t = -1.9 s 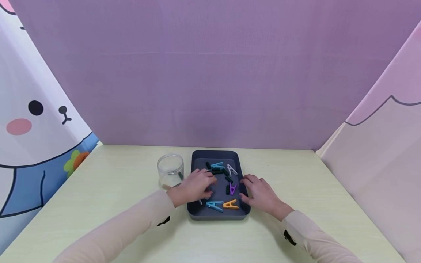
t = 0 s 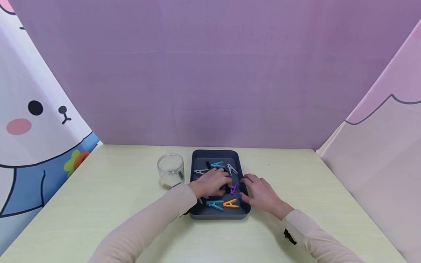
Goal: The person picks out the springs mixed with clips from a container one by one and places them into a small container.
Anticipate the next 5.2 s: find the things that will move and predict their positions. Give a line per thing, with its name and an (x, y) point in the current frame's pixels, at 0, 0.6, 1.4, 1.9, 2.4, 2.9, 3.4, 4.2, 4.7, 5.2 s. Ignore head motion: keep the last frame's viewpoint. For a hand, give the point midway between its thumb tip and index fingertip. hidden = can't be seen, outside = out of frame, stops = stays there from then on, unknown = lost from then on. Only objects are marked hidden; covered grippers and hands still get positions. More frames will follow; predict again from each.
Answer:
black spring: (228, 189) (227, 190) (224, 191) (222, 190) (218, 184) (210, 174) (197, 162) (178, 157) (175, 162) hidden
left hand: (228, 190) (226, 191) (223, 191) (221, 192) (216, 187) (209, 175) (196, 164) (174, 158) (172, 162) (173, 162)

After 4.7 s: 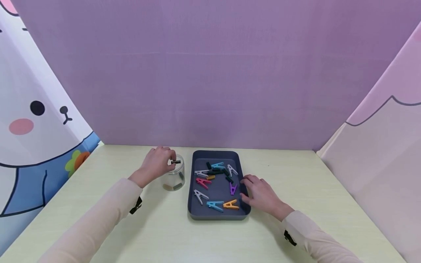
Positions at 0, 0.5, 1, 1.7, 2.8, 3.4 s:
left hand: (173, 163) (173, 163) (174, 161) (184, 158) (208, 177) (212, 177)

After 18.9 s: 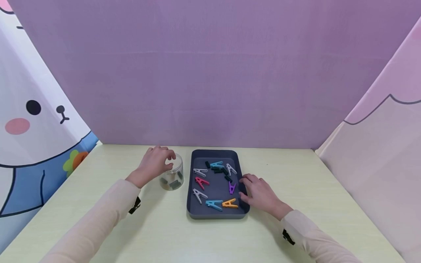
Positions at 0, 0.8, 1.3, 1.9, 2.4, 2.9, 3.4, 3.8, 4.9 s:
left hand: (172, 162) (189, 161) (202, 169) (212, 174) (214, 172) (215, 171) (214, 171) stops

